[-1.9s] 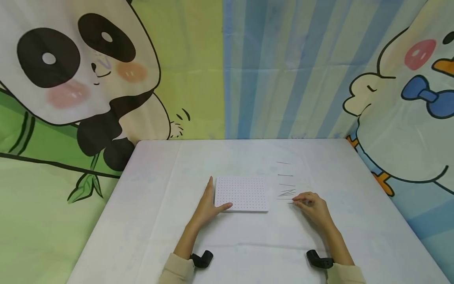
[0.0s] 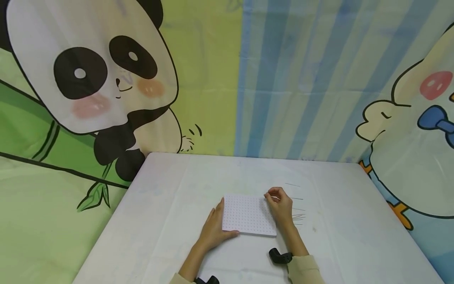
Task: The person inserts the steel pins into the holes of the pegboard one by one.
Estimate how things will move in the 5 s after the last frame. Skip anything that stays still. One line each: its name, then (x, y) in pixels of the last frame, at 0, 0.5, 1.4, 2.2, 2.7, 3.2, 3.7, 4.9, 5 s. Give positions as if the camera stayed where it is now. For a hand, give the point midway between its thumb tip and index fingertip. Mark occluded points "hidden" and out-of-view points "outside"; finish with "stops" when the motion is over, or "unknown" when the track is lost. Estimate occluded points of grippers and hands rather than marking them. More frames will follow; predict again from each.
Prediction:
thin steel pin: (297, 225) (297, 225) (297, 225) (293, 223) (292, 222) (292, 221) (277, 195) (266, 198) (266, 198)
right hand: (267, 193) (265, 195) (263, 195) (292, 217) (290, 224) (291, 221) (278, 196) (266, 198) (265, 198)

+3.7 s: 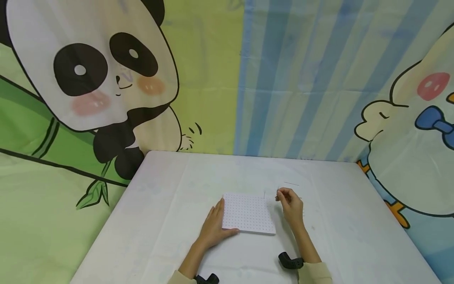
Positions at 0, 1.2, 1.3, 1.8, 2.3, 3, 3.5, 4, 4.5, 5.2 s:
thin steel pin: (277, 193) (265, 196) stops
thin steel pin: hidden (295, 218) (295, 218) (295, 218) (295, 218) (292, 217) (292, 218) (291, 216) (280, 196) (265, 198)
right hand: (278, 195) (265, 197) (265, 197) (268, 197) (289, 211) (293, 219) (293, 220) (291, 216) (280, 200) (266, 197)

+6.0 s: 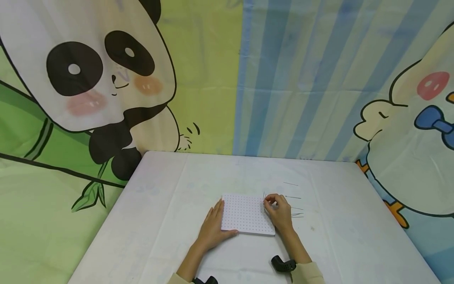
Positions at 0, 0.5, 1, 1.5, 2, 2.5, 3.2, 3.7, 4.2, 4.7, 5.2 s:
thin steel pin: (297, 217) (297, 217) (297, 217) (295, 217) (294, 216) (293, 216) (267, 200) (265, 201) stops
right hand: (264, 201) (265, 202) (265, 203) (278, 202) (294, 218) (293, 217) (267, 201) (265, 202) (264, 203) (267, 203) (288, 211)

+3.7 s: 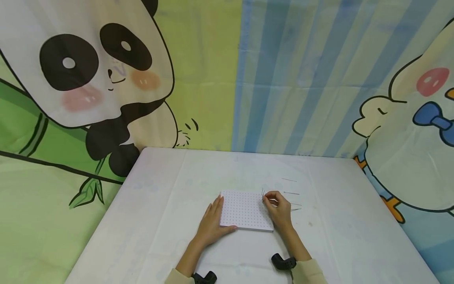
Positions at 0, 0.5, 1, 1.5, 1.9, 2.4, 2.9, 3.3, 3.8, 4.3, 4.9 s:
thin steel pin: (295, 210) (295, 210) (295, 210) (295, 210) (288, 211) (288, 211) (276, 197) (265, 198) stops
right hand: (264, 198) (262, 200) (266, 199) (286, 207) (288, 212) (288, 212) (276, 198) (264, 198) (263, 201) (263, 201) (272, 200)

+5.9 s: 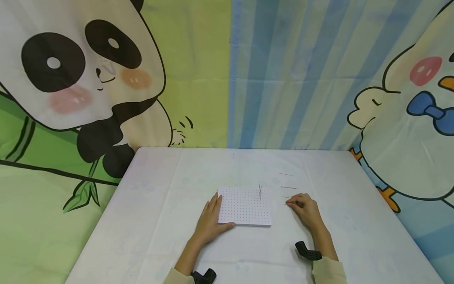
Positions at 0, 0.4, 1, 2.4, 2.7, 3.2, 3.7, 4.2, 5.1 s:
thin steel pin: (288, 204) (288, 204) (269, 194) (261, 199) stops
thin steel pin: (288, 197) (288, 197) (288, 197) (288, 197) (288, 197) (288, 197) (287, 196) (285, 194) (263, 199)
right hand: (287, 205) (287, 204) (269, 194) (261, 200) (266, 197) (284, 193) (286, 198) (283, 195) (263, 199)

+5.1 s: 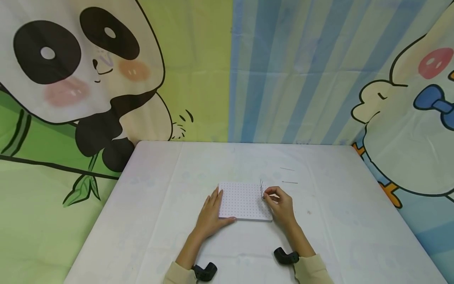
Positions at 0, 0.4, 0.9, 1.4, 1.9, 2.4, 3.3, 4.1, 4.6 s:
thin steel pin: (290, 182) (290, 182) (290, 182) (289, 182) (287, 182) (287, 182) (286, 181) (285, 180) (265, 195)
right hand: (264, 195) (263, 196) (262, 197) (282, 184) (288, 181) (286, 183) (285, 183) (285, 178) (266, 194)

